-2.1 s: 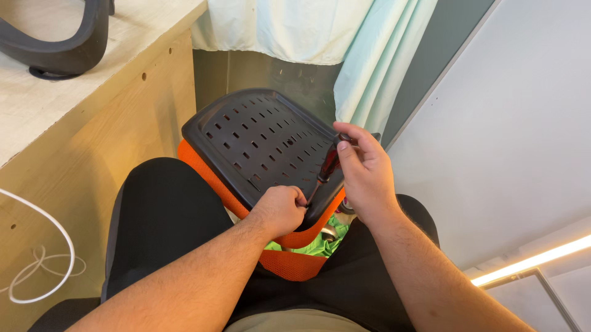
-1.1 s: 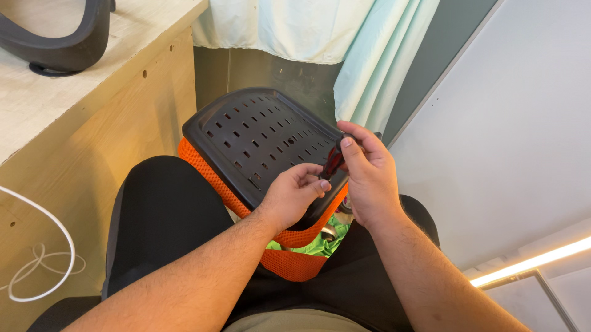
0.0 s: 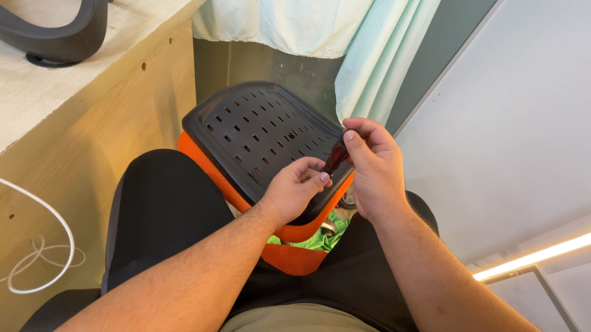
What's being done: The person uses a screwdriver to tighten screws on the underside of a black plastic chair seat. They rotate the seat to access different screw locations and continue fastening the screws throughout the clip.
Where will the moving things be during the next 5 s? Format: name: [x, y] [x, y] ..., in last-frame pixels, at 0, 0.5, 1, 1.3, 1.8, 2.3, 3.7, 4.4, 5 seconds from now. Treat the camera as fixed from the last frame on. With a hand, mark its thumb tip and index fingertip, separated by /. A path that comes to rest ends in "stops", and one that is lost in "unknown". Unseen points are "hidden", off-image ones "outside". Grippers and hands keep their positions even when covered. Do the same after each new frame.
left hand: [325, 176]/[328, 169] [326, 177]/[327, 170] [326, 176]/[330, 166] [328, 178]/[329, 166] [326, 175]/[331, 169] [326, 178]/[330, 169] [307, 202]/[304, 196] stops
right hand: [350, 130]/[344, 121] [351, 130]/[345, 121] [354, 129]/[345, 119] [357, 135]/[354, 118] [355, 133]/[346, 119] [355, 130]/[348, 117] [355, 128]/[348, 114] [365, 134]/[354, 119] [364, 132]/[352, 119]

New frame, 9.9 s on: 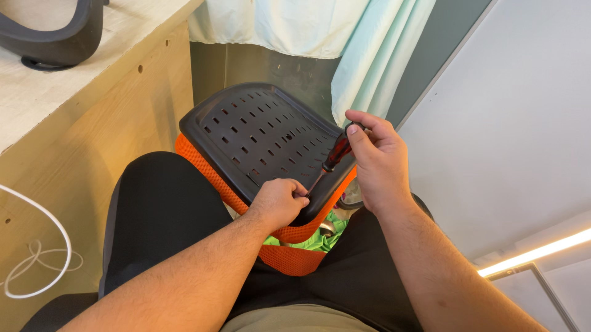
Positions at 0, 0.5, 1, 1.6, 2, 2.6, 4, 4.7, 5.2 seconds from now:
right hand: [352, 125]/[346, 112] [360, 127]/[351, 110] [363, 131]/[351, 114] [360, 131]/[351, 114] [359, 127]/[354, 111] [353, 128]/[348, 113] [346, 130]/[346, 111] [355, 127]/[356, 103] [350, 127]/[346, 108]

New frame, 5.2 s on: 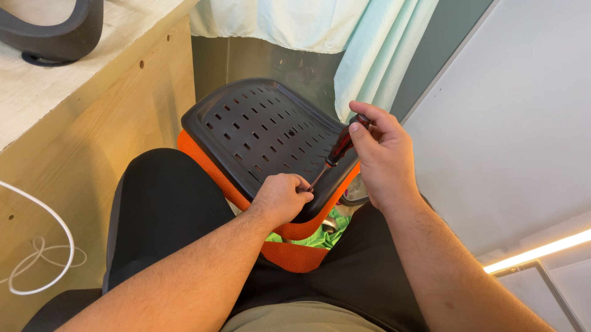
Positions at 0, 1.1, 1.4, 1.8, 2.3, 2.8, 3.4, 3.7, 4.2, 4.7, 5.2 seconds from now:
red and black screwdriver: [340, 147] [338, 144] [338, 145] [339, 145] [338, 145] [344, 146] [330, 174] [324, 176] [321, 174] [295, 169] [308, 153]
black perforated plastic chair seat: [271, 137] [271, 137] [271, 137] [271, 137] [271, 137] [270, 139] [278, 142] [279, 141] [281, 139] [278, 131] [277, 124]
orange swivel chair: [266, 174] [266, 174] [266, 174] [266, 174] [266, 174] [266, 174] [273, 180] [274, 179] [277, 179] [277, 174] [283, 174]
metal screw: [310, 189] [308, 189] [309, 188] [309, 188] [310, 189] [293, 186] [274, 182] stops
left hand: [312, 198]/[308, 191] [309, 198]/[302, 192] [311, 198]/[309, 191] [311, 196]/[304, 190] [316, 197]/[304, 192] [275, 193]/[278, 186] [255, 180]/[251, 171] [258, 181]/[248, 176] [280, 164]/[276, 161] [254, 156]/[262, 143] [290, 159]/[286, 151]
right hand: [352, 124]/[349, 104] [357, 124]/[357, 98] [352, 122]/[351, 100] [357, 125]/[357, 98] [352, 133]/[348, 100] [347, 144]/[355, 119] [336, 176]/[342, 159] [333, 177]/[337, 160] [329, 173]/[334, 159] [300, 170]/[305, 159] [308, 158]/[312, 140]

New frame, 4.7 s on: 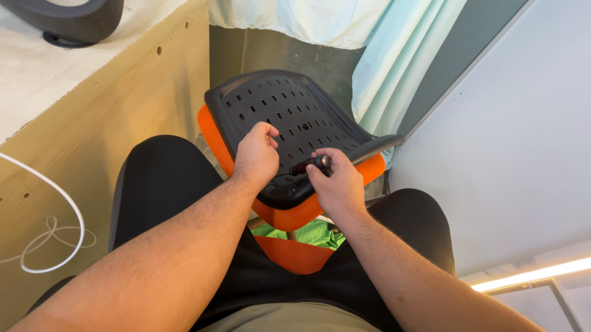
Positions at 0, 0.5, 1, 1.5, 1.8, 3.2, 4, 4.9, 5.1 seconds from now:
red and black screwdriver: [305, 165] [318, 150] [344, 142] [329, 143] [315, 138] [288, 139] [320, 155] [322, 190] [319, 193]
black perforated plastic chair seat: [290, 125] [290, 118] [282, 119] [287, 116] [294, 112] [307, 118] [324, 136] [328, 137] [329, 139]
orange swivel chair: [286, 169] [293, 168] [287, 171] [295, 169] [295, 167] [298, 168] [307, 172] stops
left hand: [266, 150]/[274, 138] [300, 155]/[297, 147] [310, 173]/[308, 162] [291, 163]/[296, 153] [273, 148]/[276, 140] [297, 142]/[299, 156] [319, 168]/[316, 176] [281, 187]/[274, 193] [281, 191]/[274, 196]
right hand: [309, 166]/[315, 156] [318, 155]/[323, 138] [346, 153]/[352, 135] [334, 156]/[337, 135] [322, 154]/[324, 134] [351, 181]/[356, 164] [317, 174]/[308, 156] [309, 194]/[316, 187] [306, 196]/[314, 187]

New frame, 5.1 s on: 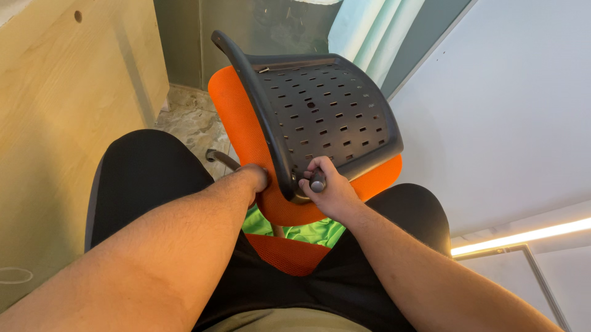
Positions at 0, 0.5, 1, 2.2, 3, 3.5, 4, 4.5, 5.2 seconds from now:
red and black screwdriver: [315, 179] [312, 182] [347, 161] [356, 159] [359, 157] [348, 138] [337, 130] [335, 133] [336, 140]
left hand: [269, 177]/[262, 182] [261, 177]/[256, 168] [282, 138]/[293, 122] [286, 149]/[251, 117] [298, 158]/[286, 154] [298, 162]/[288, 158] [301, 166]/[291, 162] [301, 165]/[295, 159] [298, 164]/[290, 163]
right hand: [300, 183]/[308, 172] [298, 189]/[308, 174] [332, 161]/[332, 156] [350, 161]/[365, 147] [353, 153]/[368, 146] [339, 146]/[379, 106] [346, 123]/[353, 89] [357, 112]/[348, 89] [352, 108]/[354, 103]

